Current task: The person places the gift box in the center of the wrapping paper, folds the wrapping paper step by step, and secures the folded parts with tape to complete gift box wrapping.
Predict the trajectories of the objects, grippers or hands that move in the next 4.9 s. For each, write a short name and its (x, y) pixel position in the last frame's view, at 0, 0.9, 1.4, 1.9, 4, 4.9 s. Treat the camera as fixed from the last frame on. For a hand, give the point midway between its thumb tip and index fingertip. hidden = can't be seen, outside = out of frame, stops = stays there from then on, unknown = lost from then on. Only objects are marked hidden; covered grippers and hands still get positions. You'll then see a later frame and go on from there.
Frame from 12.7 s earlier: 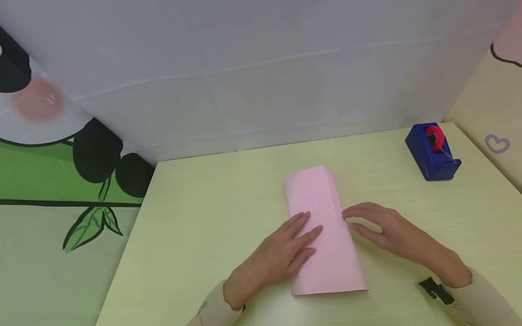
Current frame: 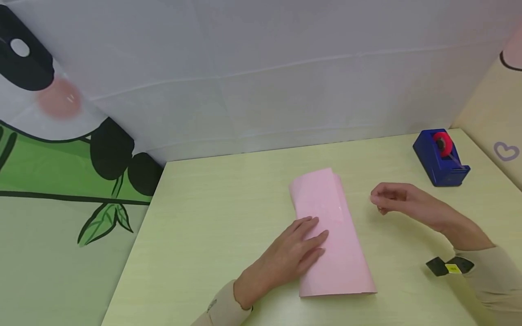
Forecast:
piece of clear tape: (370, 199) (348, 211) (343, 214) stops
right hand: (366, 202) (345, 211) (340, 216) (333, 219) (336, 217) (341, 220)

